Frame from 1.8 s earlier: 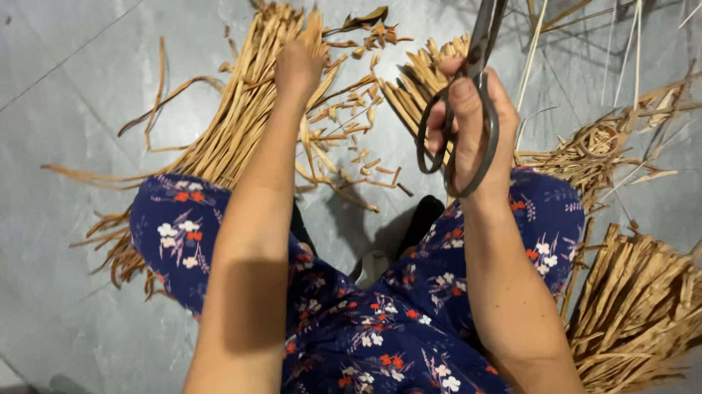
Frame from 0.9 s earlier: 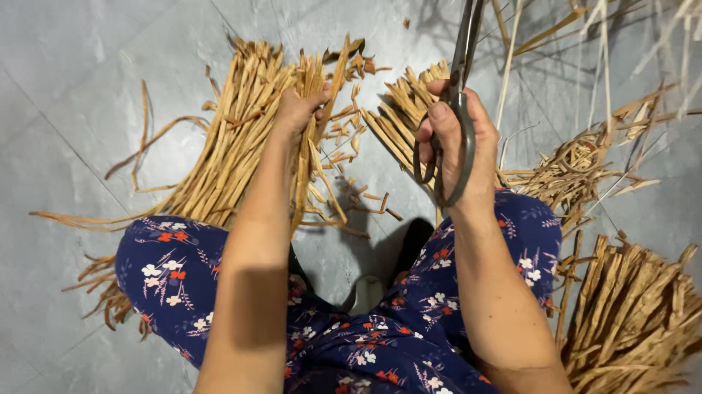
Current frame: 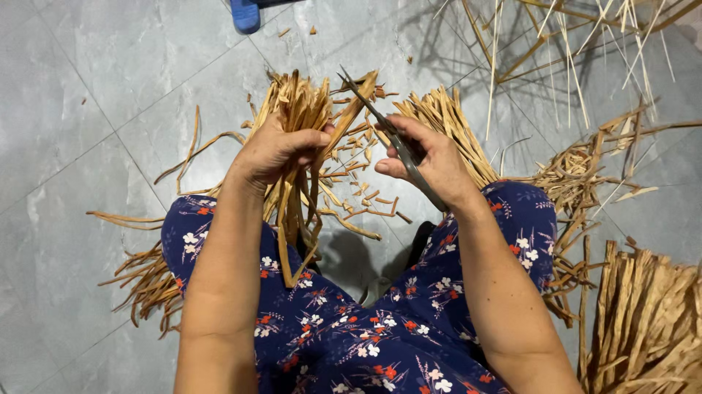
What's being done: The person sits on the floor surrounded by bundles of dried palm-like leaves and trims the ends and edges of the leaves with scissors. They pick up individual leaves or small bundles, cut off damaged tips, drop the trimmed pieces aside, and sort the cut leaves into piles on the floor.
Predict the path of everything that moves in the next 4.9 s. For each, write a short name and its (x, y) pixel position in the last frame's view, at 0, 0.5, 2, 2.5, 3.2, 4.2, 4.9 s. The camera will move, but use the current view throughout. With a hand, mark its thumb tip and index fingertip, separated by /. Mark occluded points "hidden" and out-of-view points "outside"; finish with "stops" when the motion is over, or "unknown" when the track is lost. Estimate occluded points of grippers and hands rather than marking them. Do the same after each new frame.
dark metal scissors: (394, 138) (388, 133) (381, 127) (400, 118) (372, 127) (379, 108) (409, 86)
small bunch of dried leaves: (298, 170) (297, 164) (286, 161) (287, 163) (315, 165) (316, 154) (359, 131)
left hand: (327, 136)/(326, 129) (329, 130)/(327, 126) (317, 126)/(314, 126) (314, 129)/(312, 124) (339, 129)/(340, 132) (336, 112)/(339, 98) (400, 127)/(373, 63)
right hand: (377, 168)/(387, 121) (369, 162)/(376, 122) (360, 157)/(369, 127) (372, 140)/(383, 117) (341, 153)/(373, 111) (352, 134)/(366, 101) (384, 104)/(383, 90)

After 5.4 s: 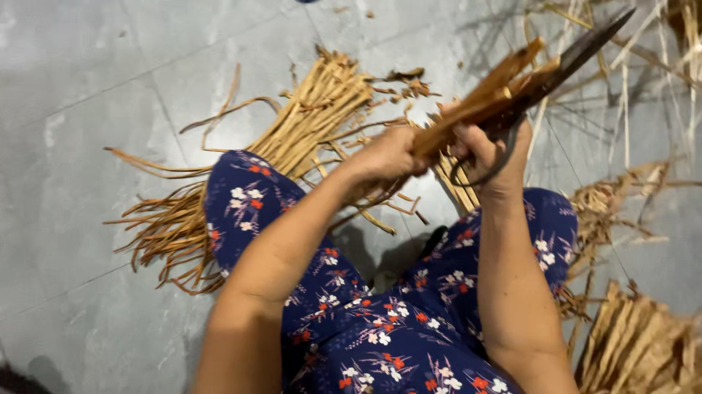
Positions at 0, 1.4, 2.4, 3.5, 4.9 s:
dark metal scissors: (529, 101) (386, 121) (395, 153) (374, 184) (475, 138)
small bunch of dried leaves: (439, 137) (299, 68) (337, 166) (361, 116) (252, 112)
left hand: (429, 163)/(433, 153) (330, 53)/(348, 47) (356, 113)/(355, 117) (375, 121)/(376, 126) (263, 128)/(271, 103)
right hand: (466, 123)/(477, 103) (354, 153)/(389, 111) (405, 151)/(408, 133) (380, 183)/(385, 159) (450, 155)/(454, 132)

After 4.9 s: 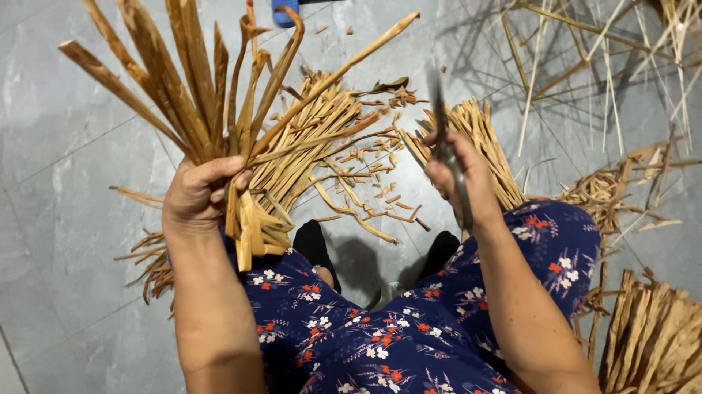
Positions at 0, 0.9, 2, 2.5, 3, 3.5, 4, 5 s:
dark metal scissors: (445, 148) (413, 159) (408, 170) (395, 185) (383, 181) (426, 152) (412, 158) (366, 164)
small bunch of dried leaves: (225, 148) (255, 154) (269, 161) (266, 158) (288, 159) (274, 163) (278, 166) (243, 170)
left hand: (236, 162)/(243, 137) (273, 170)/(274, 154) (284, 184)/(291, 157) (284, 177)/(289, 153) (305, 185)/(308, 174) (290, 185)/(293, 165) (290, 195)/(295, 174) (252, 185)/(257, 165)
right hand: (423, 167)/(426, 143) (394, 186)/(402, 153) (387, 189)/(393, 165) (380, 207)/(384, 179) (362, 205)/(381, 173) (399, 172)/(408, 156) (397, 179)/(402, 167) (367, 152)/(349, 171)

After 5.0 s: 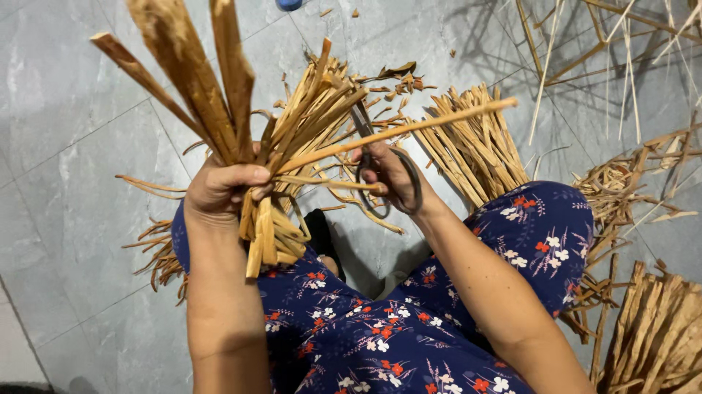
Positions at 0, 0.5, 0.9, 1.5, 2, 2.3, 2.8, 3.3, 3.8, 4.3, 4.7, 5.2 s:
dark metal scissors: (373, 153) (429, 138) (431, 109) (474, 118) (494, 122) (503, 124) (499, 107) (483, 73) (380, 83) (410, 79) (466, 64) (473, 61)
small bunch of dried leaves: (250, 159) (229, 138) (366, 123) (551, 140) outside (514, 198) (502, 158) hidden hidden hidden hidden hidden
left hand: (258, 174)/(264, 153) (256, 112)/(256, 111) (373, 143)/(371, 132) (437, 147)/(433, 131) (407, 90)/(408, 69) (394, 74)/(395, 58) (381, 58)/(382, 39) (566, 219)/(604, 207) (599, 334)/(641, 334) (589, 319)/(626, 314) (224, 64)/(222, 47) (267, 125)/(261, 120)
right hand: (374, 141)/(355, 160) (412, 128)/(409, 132) (385, 142)/(414, 89) unknown

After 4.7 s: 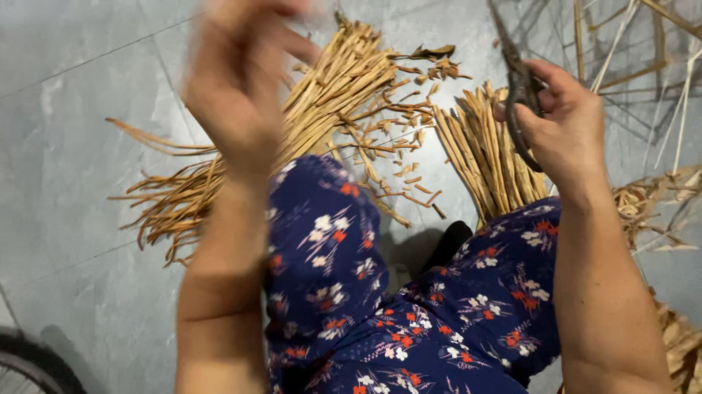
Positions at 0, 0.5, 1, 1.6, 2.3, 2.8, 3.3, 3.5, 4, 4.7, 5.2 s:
dark metal scissors: (519, 81) (526, 79) (509, 85) (516, 88) (540, 62) (530, 81) (512, 75) (507, 83) (506, 92) (485, 87) (543, 82)
large pile of long dried leaves: (294, 131) (294, 131) (282, 133) (275, 152) (275, 152) (271, 143) (284, 155) (290, 151) (290, 152) (368, 158) (368, 158)
single dried leaf with broad tip: hidden hidden hidden hidden hidden hidden hidden hidden hidden (316, 77) (402, 133)
left hand: (281, 52)/(282, 32) (284, 97)/(278, 90) (302, 132)/(290, 122) (295, 191)/(282, 171) (328, 195)/(304, 159) (291, 176)/(273, 126) (294, 202)/(288, 155) (297, 175)/(288, 153) (347, 170)/(345, 164) (314, 93)/(320, 83) (398, 146)/(400, 130)
right hand: (513, 105)/(522, 65) (521, 109)/(533, 66) (509, 114)/(519, 68) (513, 108)/(528, 70) (532, 87)/(543, 53) (525, 100)/(534, 63) (503, 93)/(515, 59) (491, 100)/(508, 67) (491, 104)/(509, 69) (462, 103)/(479, 69) (492, 90)/(509, 56)

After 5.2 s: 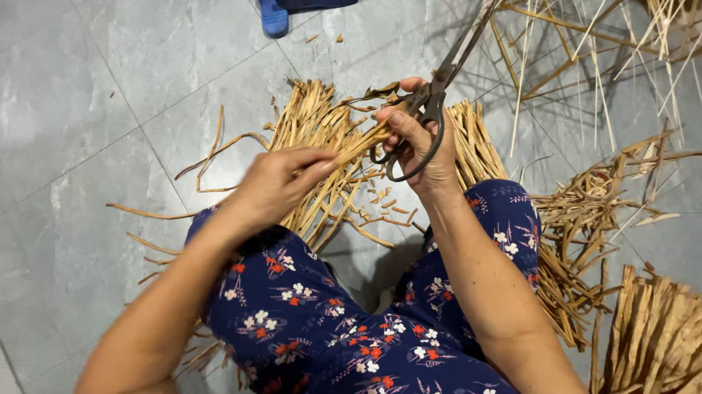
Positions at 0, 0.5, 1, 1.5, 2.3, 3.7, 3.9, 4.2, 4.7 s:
dark metal scissors: (435, 96) (402, 147) (389, 150) (388, 146) (372, 141) (447, 122) (458, 125) (458, 115) (464, 110)
single dried leaf with broad tip: (335, 160) (317, 126) (324, 136) (319, 139) (343, 155) hidden hidden hidden hidden
left hand: (332, 171)/(334, 158) (326, 117)/(330, 108) (334, 128)/(333, 118) (328, 132)/(328, 119) (350, 135)/(348, 124) unknown
right hand: (395, 111)/(407, 83) (375, 162)/(379, 119) (367, 176)/(375, 151) (370, 170)/(379, 158) (345, 177)/(372, 123) (426, 120)/(429, 105) (440, 116)/(444, 100) (447, 111)/(451, 94) (446, 109)/(459, 86)

